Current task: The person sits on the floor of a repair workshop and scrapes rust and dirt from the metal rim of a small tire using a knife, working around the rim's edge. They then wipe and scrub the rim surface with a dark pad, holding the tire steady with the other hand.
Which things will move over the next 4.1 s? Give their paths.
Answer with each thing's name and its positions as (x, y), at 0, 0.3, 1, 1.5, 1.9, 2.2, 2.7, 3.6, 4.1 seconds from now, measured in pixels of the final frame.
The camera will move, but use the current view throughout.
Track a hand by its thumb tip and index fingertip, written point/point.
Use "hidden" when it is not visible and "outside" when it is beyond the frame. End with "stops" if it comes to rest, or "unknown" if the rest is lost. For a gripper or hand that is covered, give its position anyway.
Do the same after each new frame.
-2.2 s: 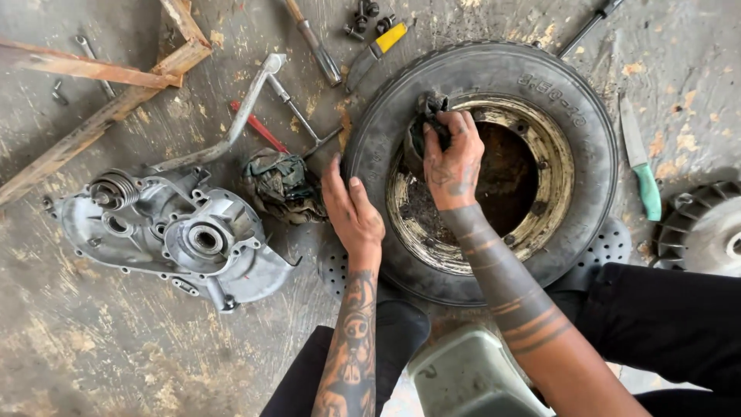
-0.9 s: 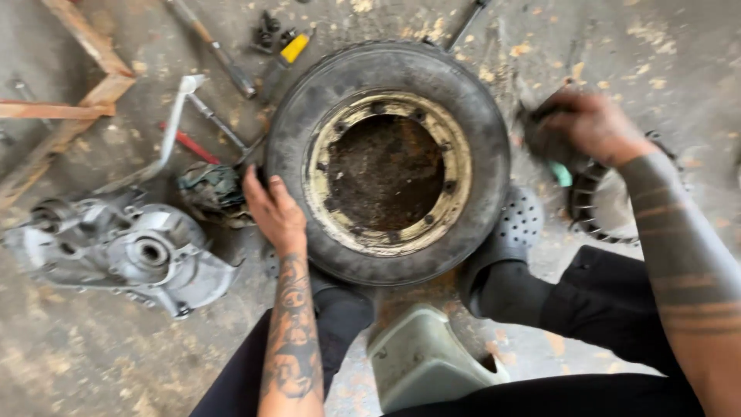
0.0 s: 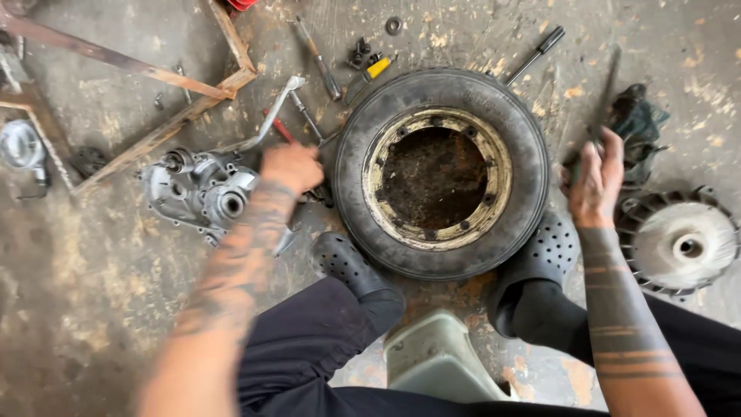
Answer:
knife with green handle: (601, 122) (464, 193) (411, 207) (425, 194) (439, 176) (441, 171) (425, 170) (420, 163) (425, 177)
left hand: (318, 163)/(312, 159) (293, 143)/(292, 105) (376, 183)/(340, 125) (378, 186)/(343, 128) (377, 180)/(339, 127) (372, 172)/(339, 128) (364, 167)/(338, 129) stops
right hand: (593, 148)/(594, 129) (456, 190)/(449, 177) (415, 220)/(407, 198) (429, 201)/(411, 185) (434, 184)/(433, 159) (441, 174)/(434, 143) (430, 171)/(414, 147) (429, 169)/(408, 146) (424, 176)/(400, 156)

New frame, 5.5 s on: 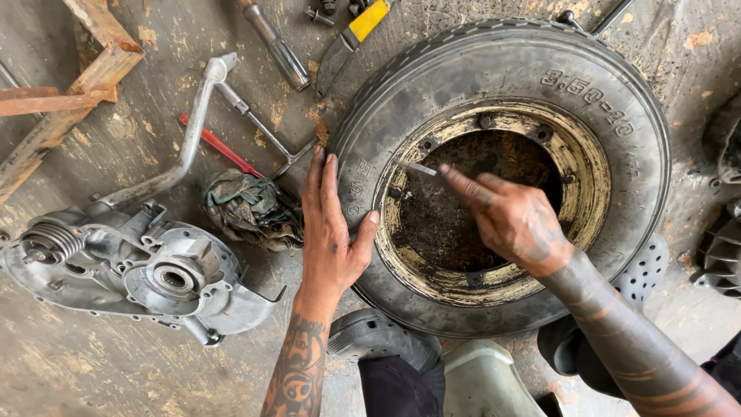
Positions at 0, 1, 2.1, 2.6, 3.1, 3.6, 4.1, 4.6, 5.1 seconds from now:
knife with green handle: (475, 189) (474, 195) (472, 203) (470, 203) (476, 204) (475, 197) (475, 194) (467, 206) (472, 198)
right hand: (475, 196)/(439, 166) (476, 201)/(438, 175) (473, 206)/(438, 181) (470, 207)/(435, 183) (473, 205)/(434, 184) (475, 202)/(433, 181) (474, 200)/(433, 180) (470, 210)/(426, 198) (469, 201)/(430, 188)

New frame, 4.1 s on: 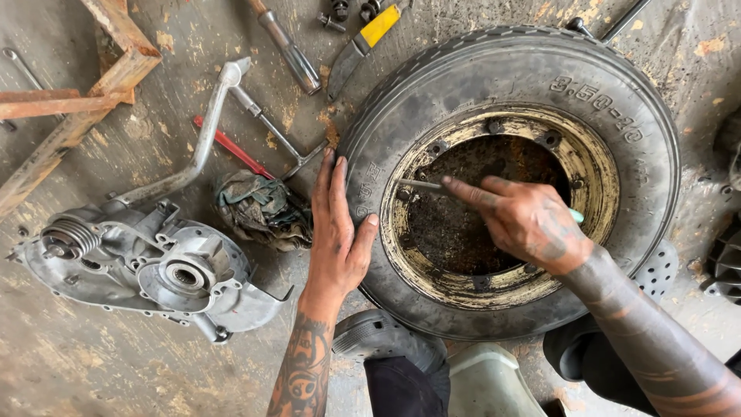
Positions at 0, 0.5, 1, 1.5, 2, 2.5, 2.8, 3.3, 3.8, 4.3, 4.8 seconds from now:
knife with green handle: (485, 197) (477, 208) (483, 200) (483, 188) (481, 201) (483, 196) (488, 192) (487, 203) (480, 207) (490, 196) (502, 209)
right hand: (484, 202)/(443, 182) (480, 213)/(435, 200) (479, 204)/(439, 190) (488, 200)/(447, 173) (479, 207)/(436, 190) (480, 199)/(440, 184) (484, 198)/(443, 179) (477, 211)/(437, 202) (479, 217)/(439, 208) (489, 209)/(445, 197) (490, 214)/(455, 208)

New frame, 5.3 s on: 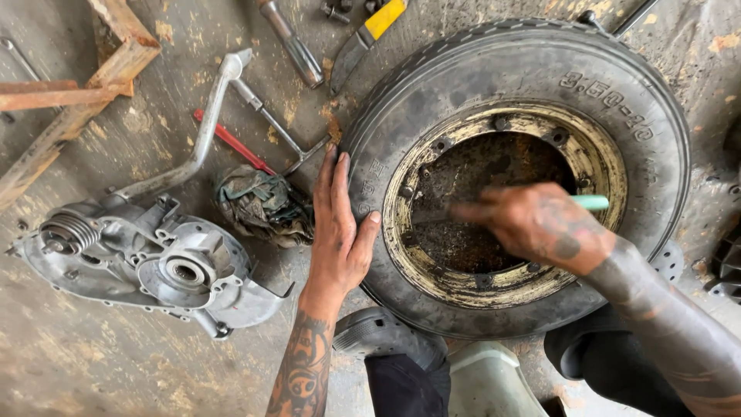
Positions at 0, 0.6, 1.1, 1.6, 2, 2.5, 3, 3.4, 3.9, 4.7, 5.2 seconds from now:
small tire with cream metal rim: (511, 185) (511, 185) (511, 185) (511, 185) (511, 185) (479, 180) (477, 192) (668, 372) (526, 333) (562, 381) (482, 290)
knife with green handle: (504, 210) (500, 202) (496, 206) (506, 192) (533, 191) (734, 77) (675, 111) stops
dark scrubbing rag: (734, 141) (734, 141) (734, 141) (734, 141) (734, 141) (734, 141) (734, 141) hidden hidden outside outside
left hand: (378, 214)/(347, 156) (375, 213)/(347, 157) (375, 212)/(344, 153) (370, 198)/(343, 154) (356, 195)/(326, 147) (338, 162)/(336, 154) (326, 240)/(260, 185) unknown
right hand: (486, 214)/(455, 212) (496, 203)/(464, 177) (487, 206)/(455, 185) (507, 186)/(491, 150) (536, 191)/(518, 147) (695, 91)/(705, 63) (683, 154)/(713, 86) unknown

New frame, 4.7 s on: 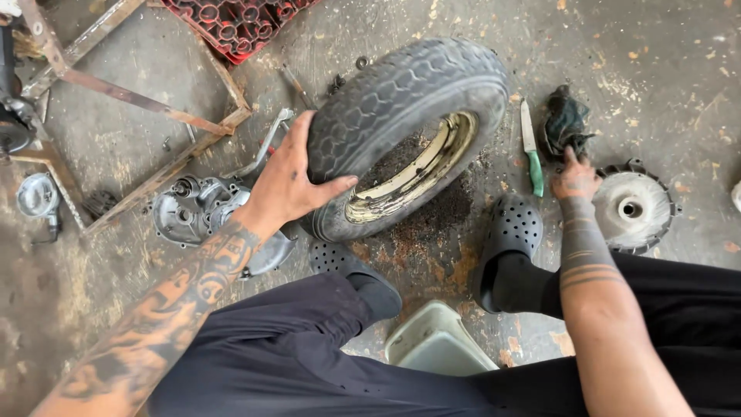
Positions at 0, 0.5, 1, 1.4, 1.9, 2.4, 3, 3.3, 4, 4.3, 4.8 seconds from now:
small tire with cream metal rim: (405, 145) (383, 136) (415, 112) (438, 121) (438, 122) (434, 123) (460, 133) (460, 125) (428, 116) stops
dark scrubbing rag: (565, 124) (594, 104) (504, 162) (446, 198) (428, 190) hidden hidden hidden hidden (439, 187) (443, 187)
left hand: (353, 183)/(320, 110) (358, 154)/(298, 115) (431, 120)/(361, 70) (453, 137)/(392, 71) (435, 159)/(382, 86) (439, 146)/(377, 84) (469, 162)/(416, 89) (462, 157)/(411, 80) (461, 110)/(387, 56) (455, 107)/(386, 54) (461, 112)/(393, 58)
right hand: (563, 178)/(567, 149) (633, 75)/(615, 78) (434, 176)/(428, 157) (455, 211)/(437, 188) (443, 193)/(424, 181) (447, 179)/(444, 158) (420, 221)/(402, 203) (428, 203)/(421, 183) (445, 159)/(451, 159) (437, 187)/(433, 180) (453, 145)/(455, 125)

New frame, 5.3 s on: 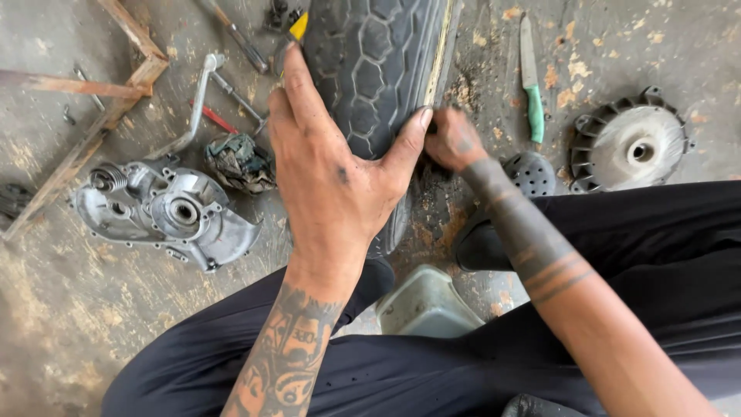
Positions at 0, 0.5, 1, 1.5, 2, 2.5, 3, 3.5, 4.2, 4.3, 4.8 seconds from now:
small tire with cream metal rim: (376, 98) (400, 83) (403, 67) (406, 98) (440, 72) (429, 109) (420, 50) (422, 85) (414, 69) (406, 69) (419, 79)
dark scrubbing rag: (431, 160) (434, 111) (438, 53) (460, 124) (465, 76) (432, 137) (448, 62) (424, 188) (445, 87) (448, 71) (433, 134)
left hand: (426, 114)/(293, 49) (438, 128)/(316, 28) (438, 92)/(306, 0) (427, 135)/(305, 60) (431, 135)/(317, 57) (433, 162)/(331, 76) (439, 110)/(342, 32) (443, 104)/(343, 23) (449, 112)/(346, 24) (448, 101)/(340, 14) (439, 91)/(334, 16)
right hand: (430, 136)/(425, 132) (442, 86)/(442, 78) (444, 59)/(442, 45) (455, 106)/(455, 94) (475, 74)/(473, 54) (431, 139)/(434, 137) (452, 71)/(452, 55) (417, 178)/(405, 164) (441, 81)/(444, 72) (444, 75)/(447, 62) (441, 132)/(437, 129)

